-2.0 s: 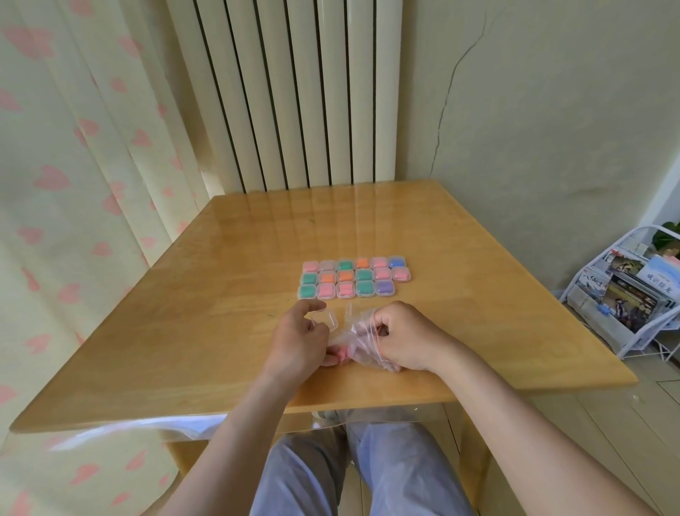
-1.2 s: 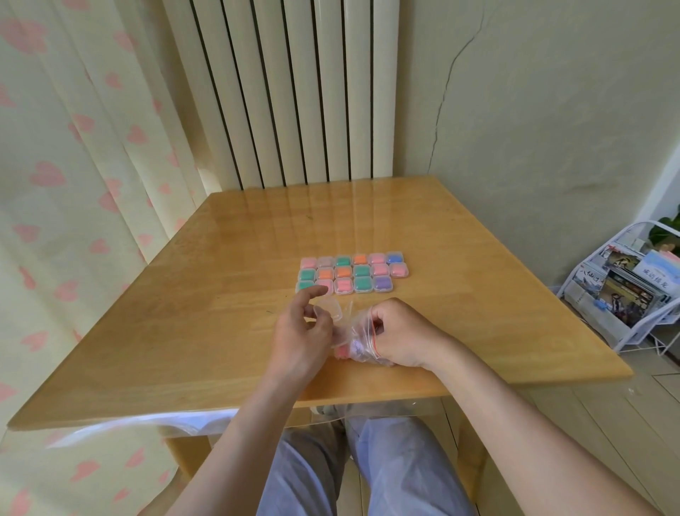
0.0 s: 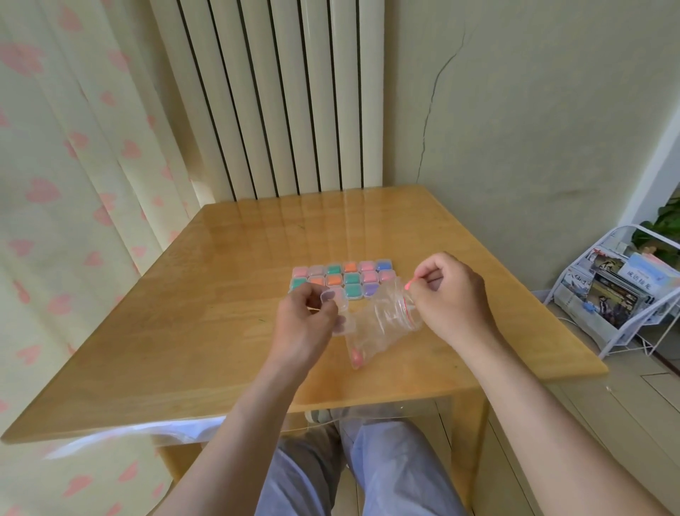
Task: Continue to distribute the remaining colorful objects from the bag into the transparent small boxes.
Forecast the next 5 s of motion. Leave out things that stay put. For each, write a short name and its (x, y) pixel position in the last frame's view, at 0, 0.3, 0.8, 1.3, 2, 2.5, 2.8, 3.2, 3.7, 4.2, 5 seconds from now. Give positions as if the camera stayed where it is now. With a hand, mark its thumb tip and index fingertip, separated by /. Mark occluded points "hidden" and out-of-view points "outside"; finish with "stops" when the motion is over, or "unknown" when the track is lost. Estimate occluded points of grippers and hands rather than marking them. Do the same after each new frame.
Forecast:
clear plastic zip bag: (382, 322) (370, 343) (370, 343) (375, 331) (363, 348) (362, 350) (365, 346) (369, 343) (372, 343) (371, 344) (376, 336)
small transparent hinged box: (336, 311) (350, 311) (357, 309) (332, 327) (337, 328) (342, 325) (344, 322) (350, 323) (350, 324) (349, 325) (341, 318)
small pink piece: (409, 285) (369, 302) (364, 315) (338, 334) (345, 333) (348, 329) (351, 327) (357, 328) (358, 329) (356, 329) (350, 320)
small pink piece: (357, 359) (357, 359) (357, 359) (357, 359) (357, 359) hidden hidden hidden hidden hidden (367, 342)
left hand: (326, 300)/(332, 301) (343, 298)/(339, 309) (359, 314)/(353, 309) (337, 331)/(328, 326) (341, 335)/(334, 326) (345, 332)/(340, 324) (348, 328)/(342, 321) (355, 329)/(349, 321) (353, 332)/(348, 322) (353, 331)/(348, 321) (347, 323)/(346, 319)
right hand: (418, 280)/(415, 278) (377, 301)/(370, 304) (369, 312)/(366, 309) (413, 327)/(406, 322) (366, 352)/(364, 357) (355, 352)/(359, 356) (362, 349)/(361, 353) (358, 349)/(351, 334) (360, 347)/(353, 337) (359, 348)/(355, 339) (372, 341)/(363, 326)

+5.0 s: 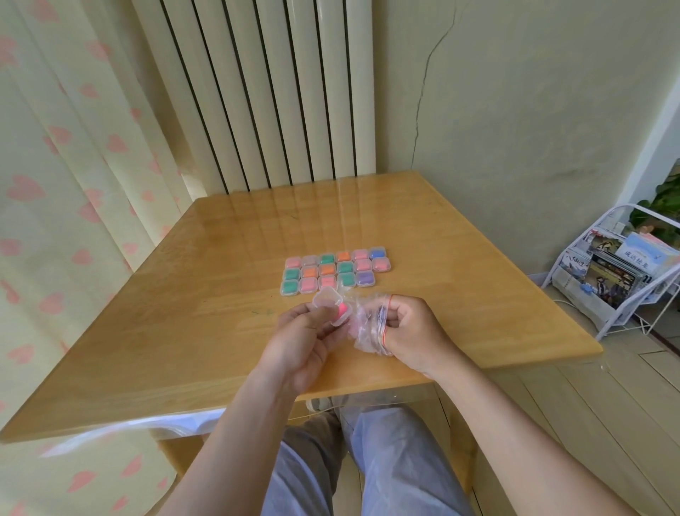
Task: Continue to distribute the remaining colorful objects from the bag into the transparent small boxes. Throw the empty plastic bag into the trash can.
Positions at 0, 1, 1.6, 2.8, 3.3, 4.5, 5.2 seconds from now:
clear plastic zip bag: (368, 323) (358, 311) (334, 304) (351, 318) stops
small transparent hinged box: (333, 306) (310, 303) (296, 283) (348, 294) (351, 292) (351, 285) (354, 291)
small pink piece: (342, 309) (320, 305) (305, 288) hidden hidden hidden hidden
small pink piece: (354, 330) (366, 314) (362, 315) (356, 298) (358, 300) hidden hidden
left hand: (339, 311)/(338, 307) (321, 307)/(313, 306) (302, 287)/(294, 283) (350, 300)/(342, 297) (353, 293)/(348, 291) (354, 286)/(354, 279) (353, 290)/(359, 286)
right hand: (365, 328)/(355, 314) (370, 318)/(370, 312) (364, 317)/(360, 314) (361, 298)/(358, 299) (364, 297)/(357, 296) (360, 286)/(355, 269) (361, 289)/(356, 287)

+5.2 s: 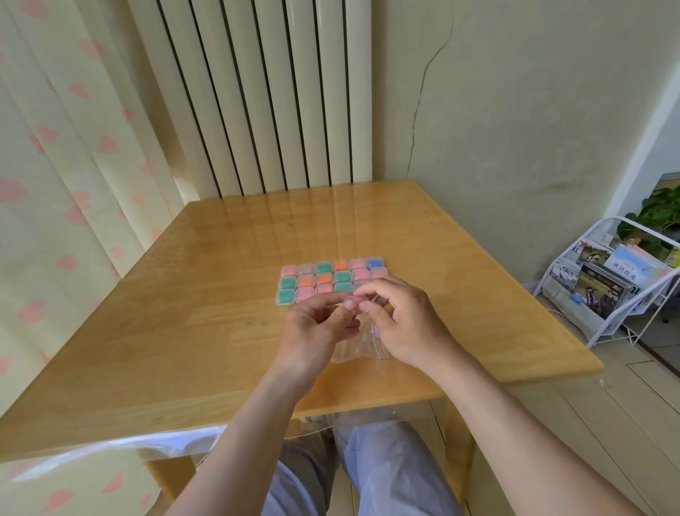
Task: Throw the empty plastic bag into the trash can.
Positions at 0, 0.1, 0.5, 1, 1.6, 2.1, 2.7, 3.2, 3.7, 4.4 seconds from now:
clear plastic zip bag: (360, 343) (360, 343) (360, 343) (344, 310) (413, 311) outside outside outside outside outside
small transparent hinged box: (354, 303) (355, 301) (391, 287) (386, 290) (389, 291) (389, 291) hidden hidden hidden hidden
left hand: (353, 303)/(359, 299) (355, 301)/(359, 294) (361, 315)/(355, 300) (382, 351)/(372, 307) (399, 322)/(396, 306) (671, 366)/(670, 359) outside outside (600, 511)/outside outside
right hand: (362, 302)/(356, 300) (362, 301)/(356, 298) (392, 291)/(391, 290) (396, 295)/(386, 291) (420, 291)/(403, 279) outside/(665, 313) outside outside outside outside

